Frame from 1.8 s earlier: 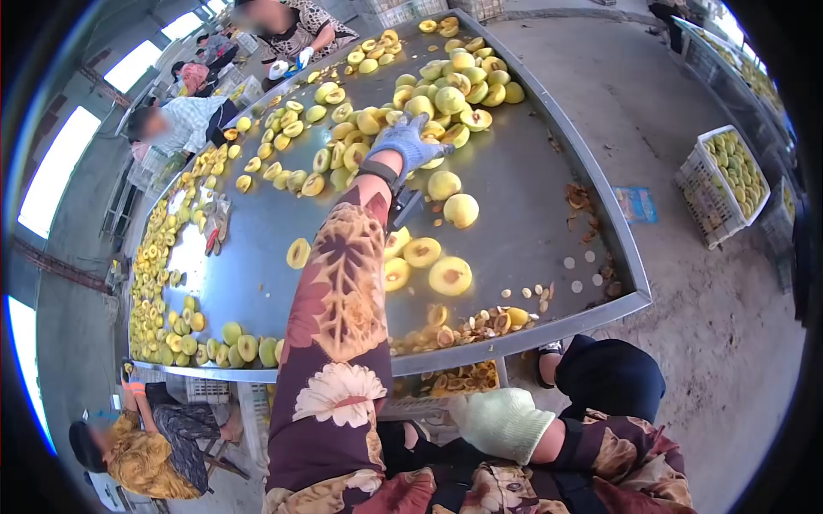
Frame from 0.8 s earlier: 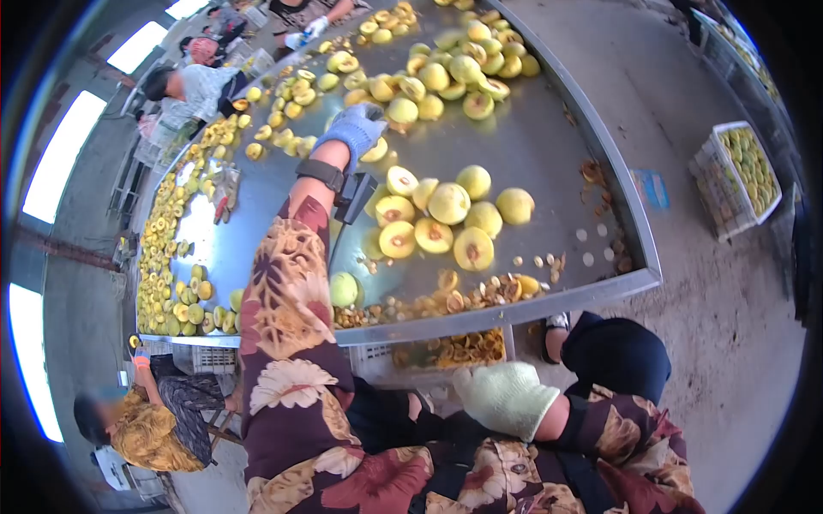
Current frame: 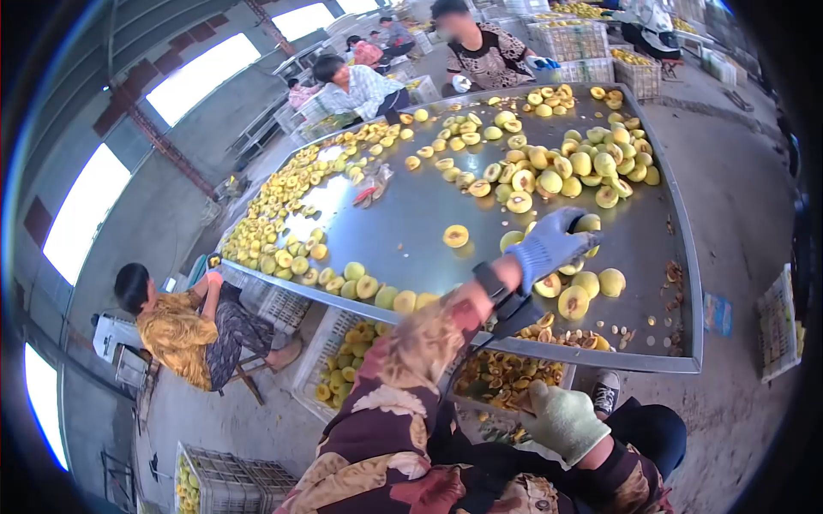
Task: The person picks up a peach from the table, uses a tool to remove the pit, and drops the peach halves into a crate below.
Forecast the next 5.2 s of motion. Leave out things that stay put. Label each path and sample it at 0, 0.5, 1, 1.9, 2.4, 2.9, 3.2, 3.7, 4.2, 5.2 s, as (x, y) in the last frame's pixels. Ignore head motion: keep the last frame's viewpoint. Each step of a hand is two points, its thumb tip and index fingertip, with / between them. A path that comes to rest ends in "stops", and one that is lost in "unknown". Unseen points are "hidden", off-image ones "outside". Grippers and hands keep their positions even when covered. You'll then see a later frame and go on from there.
metal loop pitting tool: hidden (539, 354) (535, 351) (521, 364) (515, 374) (507, 387) (519, 390) hidden hidden (527, 341)
yellow peach half: (586, 229) (507, 325) (523, 338) (519, 354) (517, 359) (488, 346) (377, 350) hidden hidden hidden
greenish-yellow peach half: (513, 243) (513, 243) (513, 243) (513, 243) (513, 243) (513, 243) (513, 243) (513, 243) (495, 263) (499, 322)
left hand: (592, 239)/(590, 227) (504, 326)/(516, 298) (533, 351)/(535, 317) (529, 344)/(518, 305) (516, 319)/(537, 330) (456, 301)/(499, 317) (346, 313)/(383, 316) (459, 291)/(446, 262) (498, 280)/(495, 252) (507, 338)/(508, 302)
right hand: (524, 406)/(539, 401) (527, 382)/(537, 379) (526, 372)/(534, 371) (510, 373)/(511, 382) (514, 390)/(517, 401) (495, 409)/(497, 415) (521, 400)/(529, 394) (538, 400)/(539, 391) (521, 397)/(528, 387) (520, 356)/(526, 355)

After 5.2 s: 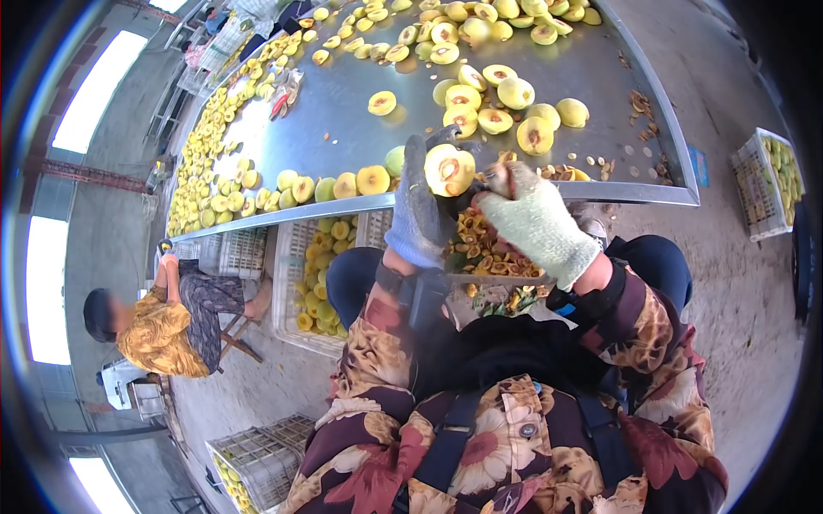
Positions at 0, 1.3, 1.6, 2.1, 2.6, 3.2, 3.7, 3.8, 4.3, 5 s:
metal loop pitting tool: (490, 181) hidden (499, 182) (484, 188) (479, 199) (475, 201) (473, 210) (473, 209) (470, 208) (472, 226)
greenish-yellow peach half: (449, 170) (477, 165) (457, 171) (470, 183) (467, 186) (461, 190) (462, 194) (462, 195) (457, 194) (464, 214)
left hand: (464, 187)/(452, 142) (473, 161)/(483, 140) (468, 174)/(460, 153) (478, 175)/(474, 155) (483, 180)/(460, 157) (444, 161)/(461, 153) (475, 178)/(452, 148) (483, 181)/(457, 149) (474, 184)/(456, 159) (474, 188)/(473, 183)
right hand: (487, 200)/(494, 200) (509, 161)/(513, 171) (499, 203)/(508, 194) (485, 214)/(494, 209) (474, 222)/(478, 229) (471, 219)/(479, 217) (469, 240)/(472, 243) (466, 238)/(470, 245) (467, 237)/(470, 243) (473, 256)/(479, 265)

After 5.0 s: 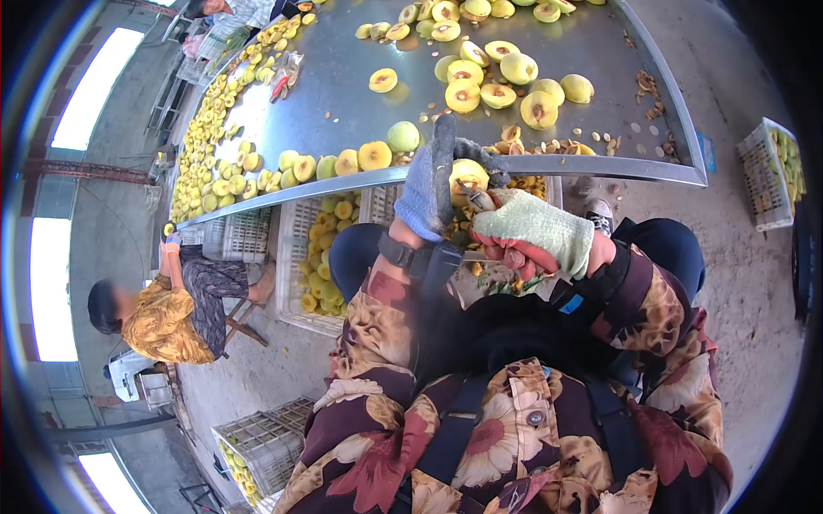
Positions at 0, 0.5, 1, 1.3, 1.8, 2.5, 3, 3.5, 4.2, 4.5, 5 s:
metal loop pitting tool: (476, 197) (478, 188) (488, 186) (495, 191) (492, 208) (519, 159) (513, 144) (498, 147) (488, 163) (487, 176) (490, 177)
greenish-yellow peach half: (467, 181) (467, 171) (440, 166) hidden hidden hidden hidden hidden hidden hidden hidden
yellow peach half: (463, 96) (463, 96) (463, 96) (463, 96) (463, 96) (469, 99) (465, 122) (476, 131) (473, 148) (478, 154) (477, 163)
left hand: (477, 157)/(476, 153) (466, 150)/(473, 151) (433, 143)/(433, 135) (454, 204)/(457, 179) (354, 158)/(334, 148) (484, 102)/(466, 92) (475, 141)/(463, 105) (492, 138)/(473, 100) (492, 136)/(461, 105) (501, 152)/(479, 113) (503, 167)/(456, 103)
right hand: (477, 227)/(483, 237) (476, 216)/(482, 213) (504, 196)/(508, 183) (508, 202)/(513, 193) (501, 225)/(509, 208) (521, 179)/(528, 175) (513, 163)/(520, 163) (497, 176)/(503, 175) (481, 174)/(486, 191) (478, 187)/(486, 200) (496, 195)/(496, 219)

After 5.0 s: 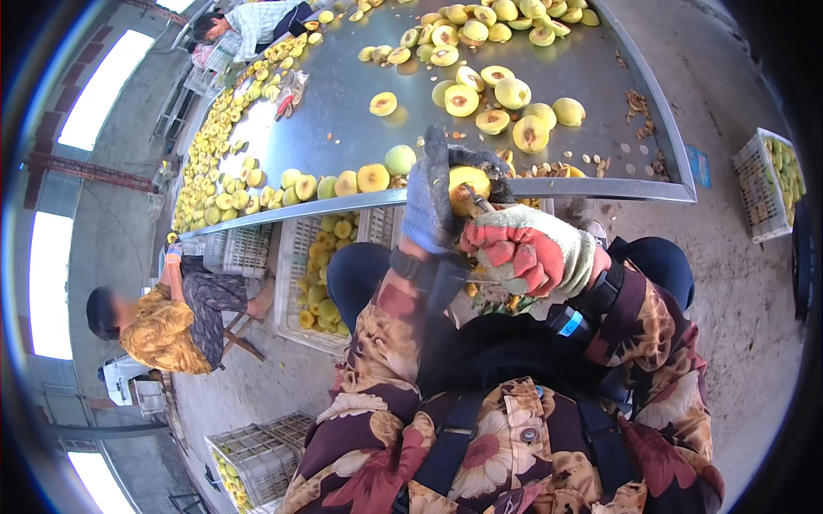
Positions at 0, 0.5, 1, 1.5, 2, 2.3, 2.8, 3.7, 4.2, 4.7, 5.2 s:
metal loop pitting tool: (478, 202) (477, 199) (476, 191) (475, 189) (469, 207) (468, 203) (480, 207) (486, 246) hidden hidden hidden
yellow peach half: (468, 188) (468, 177) (452, 176) (460, 174) (464, 182) (463, 179) (427, 193) hidden hidden hidden hidden
yellow peach half: (383, 104) (383, 104) (383, 104) (383, 104) (383, 104) (383, 104) (383, 104) (383, 104) (383, 104) (401, 103) (376, 145)
left hand: (493, 191)/(448, 130) (473, 183)/(448, 147) (462, 184)/(451, 150) (459, 158)/(439, 134) (464, 180)/(450, 161) (460, 164)/(448, 156) (425, 163)/(424, 154) (287, 240)/(280, 232) (360, 110)/(353, 106) (403, 106)/(394, 93) (397, 164)/(406, 125)
right hand: (484, 219)/(484, 241) (471, 229)/(481, 214) (472, 200)/(487, 195) (467, 213)/(476, 226) (461, 233)/(469, 241) (472, 226)/(481, 214) (499, 214)/(501, 205) (498, 258)/(503, 247) (486, 264)/(494, 253) (452, 251)/(460, 241) (425, 127)/(426, 137)

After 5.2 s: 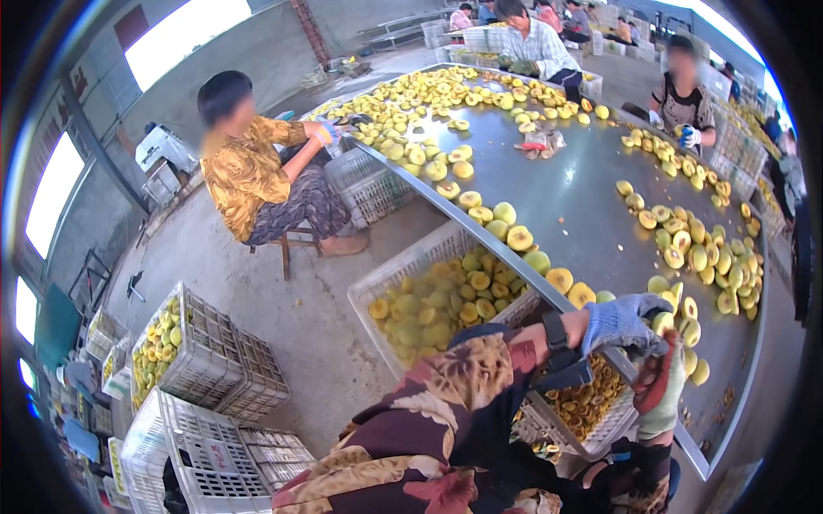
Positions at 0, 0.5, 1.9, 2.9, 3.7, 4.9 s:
metal loop pitting tool: hidden hidden (650, 321) (638, 334) (639, 340) hidden
yellow peach half: (662, 324) (627, 261) (652, 309) (648, 319) (642, 325) hidden
left hand: (662, 350)/(668, 318) (612, 237)/(633, 260) (652, 317)/(657, 299) (660, 310)/(644, 289) (640, 324)/(648, 294) (523, 271)/(516, 256)
right hand: (675, 333)/(665, 335) (650, 321)/(641, 327) (638, 340)/(639, 344) (629, 340)/(623, 349) (626, 352)/(624, 359) (609, 424)/(611, 420)

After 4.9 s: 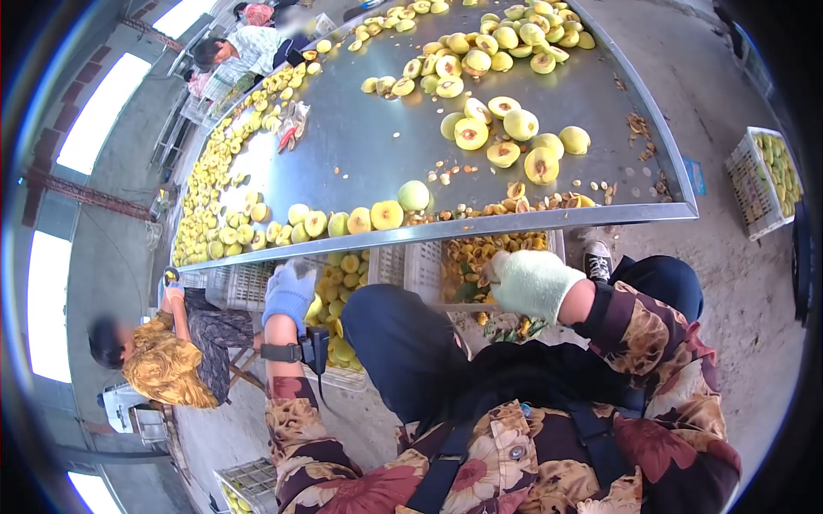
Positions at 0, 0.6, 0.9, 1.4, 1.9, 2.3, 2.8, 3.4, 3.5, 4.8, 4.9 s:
metal loop pitting tool: hidden hidden hidden hidden (488, 166) (478, 172) (476, 183) (477, 196) (479, 202) (490, 261) hidden
yellow peach half with red pit: (471, 134) (483, 128) (488, 147) (489, 145) (458, 164) (462, 170) (460, 174) (464, 178) (468, 184) (349, 253) hidden
left hand: (315, 254)/(307, 247) (487, 135)/(470, 113) (500, 149)/(486, 139) (470, 143)/(482, 127) (479, 173)/(462, 150) (483, 165)/(466, 147) (424, 149)/(465, 152) (462, 157)/(466, 154) (478, 174)/(465, 165) (347, 242)/(334, 219) (305, 255)/(307, 252)
right hand: (499, 288)/(504, 280) (513, 216)/(517, 206) (522, 159)/(537, 148) (507, 132)/(496, 147) (493, 189)/(500, 186) (482, 195)/(493, 187) (475, 211)/(478, 216) (470, 200)/(482, 224) (473, 204)/(486, 228) (503, 276)/(507, 266) (504, 283)/(510, 271)

